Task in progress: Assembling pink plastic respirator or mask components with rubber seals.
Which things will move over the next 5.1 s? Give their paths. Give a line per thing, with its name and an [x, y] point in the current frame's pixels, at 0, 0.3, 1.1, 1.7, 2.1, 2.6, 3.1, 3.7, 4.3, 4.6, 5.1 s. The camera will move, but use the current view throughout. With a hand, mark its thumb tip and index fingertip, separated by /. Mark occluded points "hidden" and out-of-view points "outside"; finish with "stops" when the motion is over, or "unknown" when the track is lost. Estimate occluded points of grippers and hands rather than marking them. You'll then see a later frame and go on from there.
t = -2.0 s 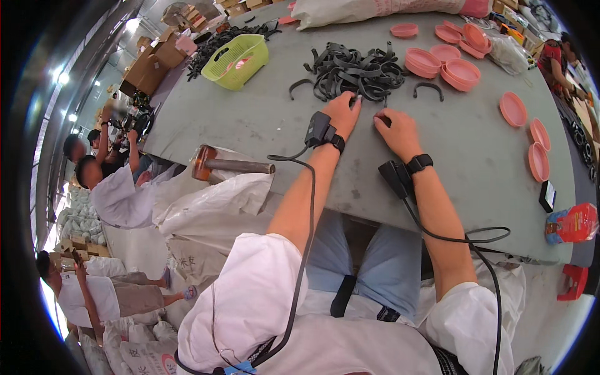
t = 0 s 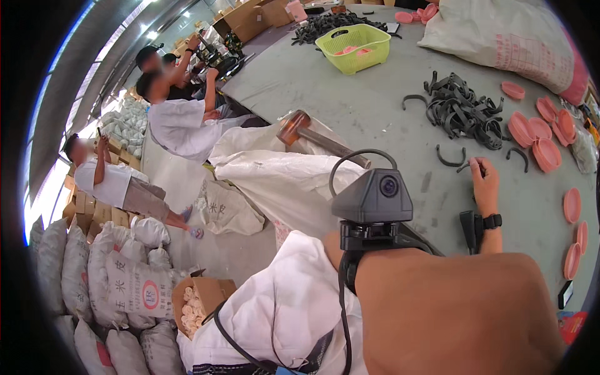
pink round plastic lid: [520, 128] [520, 128] [520, 128] [520, 128] [518, 125] [496, 149] [453, 194] [447, 191] [450, 193] stops
dark grey curved handle: [479, 169] [489, 169] [482, 166] [519, 178] [517, 180] [506, 175] [493, 168] [457, 194] [465, 191] [468, 199] [472, 202]
left hand: outside [491, 326]/[503, 321] [439, 140]/[437, 125] [470, 179]/[472, 163] [520, 132]/[520, 129] [481, 130]/[482, 141] [449, 214]/[450, 182] [442, 215]/[441, 192] [445, 210]/[442, 190] stops
right hand: [472, 161]/[473, 164] [481, 161]/[482, 158] [476, 163]/[479, 172] [529, 168]/[518, 179] [523, 169]/[511, 180] [531, 176]/[523, 177] [480, 178]/[481, 183] [446, 210]/[454, 202] [461, 190]/[467, 184] [469, 185]/[475, 185] [474, 181]/[480, 184]

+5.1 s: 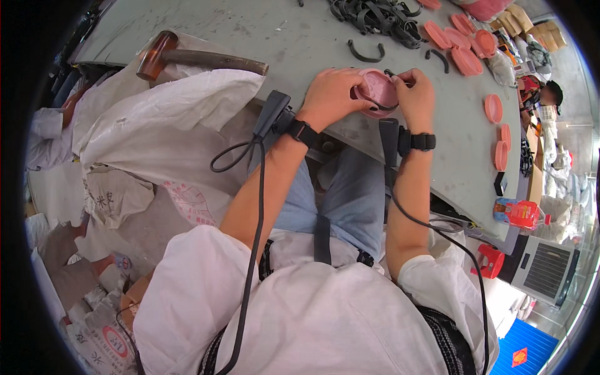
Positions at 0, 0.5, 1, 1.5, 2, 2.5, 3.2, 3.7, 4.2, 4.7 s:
pink round plastic lid: [375, 93] [377, 93] [378, 94] [377, 97] [380, 97] [380, 97] [384, 94] [378, 96] [360, 86] [372, 103]
dark grey curved handle: [394, 99] [396, 99] [399, 99] [398, 104] [404, 101] [403, 104] [402, 94] [398, 100] [349, 100] [355, 85]
left hand: [371, 108]/[360, 93] [371, 109]/[361, 89] [372, 111]/[362, 86] [370, 115]/[361, 86] [376, 115]/[363, 89] [377, 119]/[364, 90] [391, 114]/[369, 86] [385, 115]/[364, 84] [366, 100]/[356, 74] [349, 73]/[344, 66]
right hand: [394, 78]/[400, 81] [379, 78]/[393, 78] [384, 81]/[395, 80] [385, 85]/[398, 84] [388, 84]/[400, 87] [388, 86]/[399, 87] [418, 73]/[396, 69] [405, 96]/[399, 87] [359, 102]/[366, 87] [392, 106]/[393, 94]

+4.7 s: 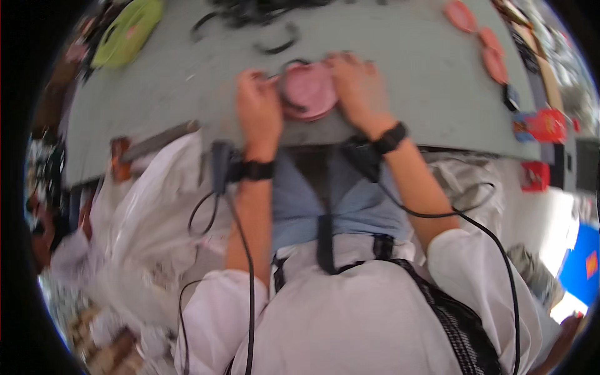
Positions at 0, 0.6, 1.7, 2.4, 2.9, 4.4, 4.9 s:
pink round plastic lid: [307, 91] [303, 88] [206, 160] [123, 203] hidden hidden hidden
dark grey curved handle: [282, 82] [277, 73] [185, 171] [123, 210] hidden hidden hidden
white woven sack: [155, 202] [155, 202] [155, 202] [155, 202] [156, 215] [167, 202] [150, 193]
left hand: [267, 77]/[260, 72] [275, 80]/[267, 77] [144, 161]/[174, 144] [97, 197]/[98, 201] [172, 207]/[166, 202] [252, 143]/[235, 129] [195, 117]/[190, 100]
right hand: [334, 78]/[328, 65] [322, 70]/[320, 60] [224, 129]/[216, 121] [254, 70]/[247, 78] [192, 133]/[192, 110] [196, 122]/[199, 108] [283, 55]/[283, 43]

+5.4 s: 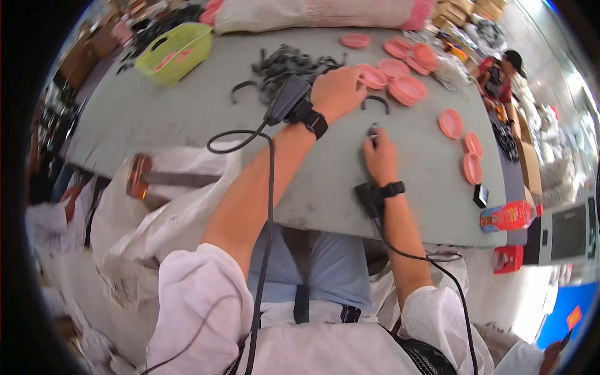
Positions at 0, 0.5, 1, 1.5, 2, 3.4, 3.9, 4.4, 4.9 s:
pink round plastic lid: [371, 77] [360, 71] [336, 116] [318, 153] [306, 182] [318, 167] [317, 169] [300, 173] [280, 223]
dark grey curved handle: [374, 137] [374, 132] [383, 129] [356, 136] [358, 135] [324, 150] [322, 152] [328, 182] [308, 228]
left hand: [362, 90]/[360, 79] [351, 83]/[351, 77] [317, 94]/[324, 98] [305, 140]/[301, 127] [310, 160]/[321, 153] [323, 190]/[307, 170] [322, 191]/[304, 177] [309, 189]/[282, 162] [288, 233]/[289, 220]
right hand: [366, 140]/[371, 135] [365, 131]/[371, 134] [372, 125]/[372, 131] [349, 136]/[350, 145] [352, 133]/[352, 142] [330, 182]/[330, 170] [330, 190]/[323, 179] [314, 199]/[318, 185] [289, 243]/[296, 236]

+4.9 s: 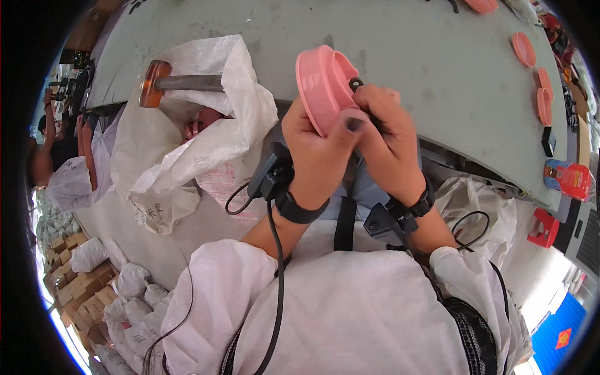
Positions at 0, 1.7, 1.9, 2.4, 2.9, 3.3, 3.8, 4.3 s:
pink round plastic lid: [328, 89] [314, 116] [319, 120] [321, 114] [340, 128] [339, 132] [357, 153] [347, 142]
dark grey curved handle: [369, 105] [341, 154] [345, 159] [337, 155] [338, 158] [341, 149] [374, 146] [360, 124]
left hand: [339, 101]/[342, 91] [273, 110]/[308, 83] [282, 117]/[315, 91] [304, 110]/[312, 88] [297, 90]/[327, 91] [302, 92]/[326, 93] [338, 122]/[362, 121] [359, 132]/[354, 130]
right hand: [339, 122]/[351, 116] [345, 118]/[363, 118] [345, 116]/[362, 120] [344, 125]/[360, 110] [324, 174]/[360, 93] [330, 165]/[365, 123] [403, 140]/[377, 137] [383, 111]/[362, 112]

